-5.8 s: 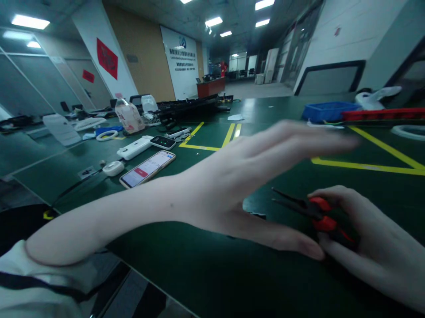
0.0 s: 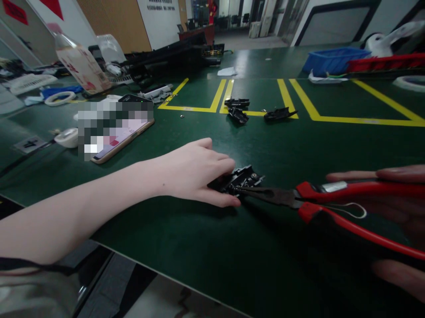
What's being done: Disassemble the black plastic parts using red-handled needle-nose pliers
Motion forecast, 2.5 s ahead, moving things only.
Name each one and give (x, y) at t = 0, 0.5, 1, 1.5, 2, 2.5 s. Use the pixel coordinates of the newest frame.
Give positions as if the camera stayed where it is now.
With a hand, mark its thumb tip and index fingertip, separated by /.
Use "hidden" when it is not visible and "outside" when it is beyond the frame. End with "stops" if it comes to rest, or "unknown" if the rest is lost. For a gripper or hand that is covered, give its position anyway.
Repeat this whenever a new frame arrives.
red-handled needle-nose pliers: hidden (307, 196) (312, 193) (319, 204) (318, 199) (313, 195)

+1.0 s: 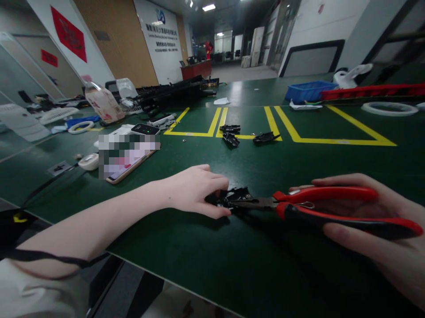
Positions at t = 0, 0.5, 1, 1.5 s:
right hand: (310, 224)/(312, 188) (308, 243)/(317, 194) (312, 233)/(318, 185) (314, 225)/(314, 184)

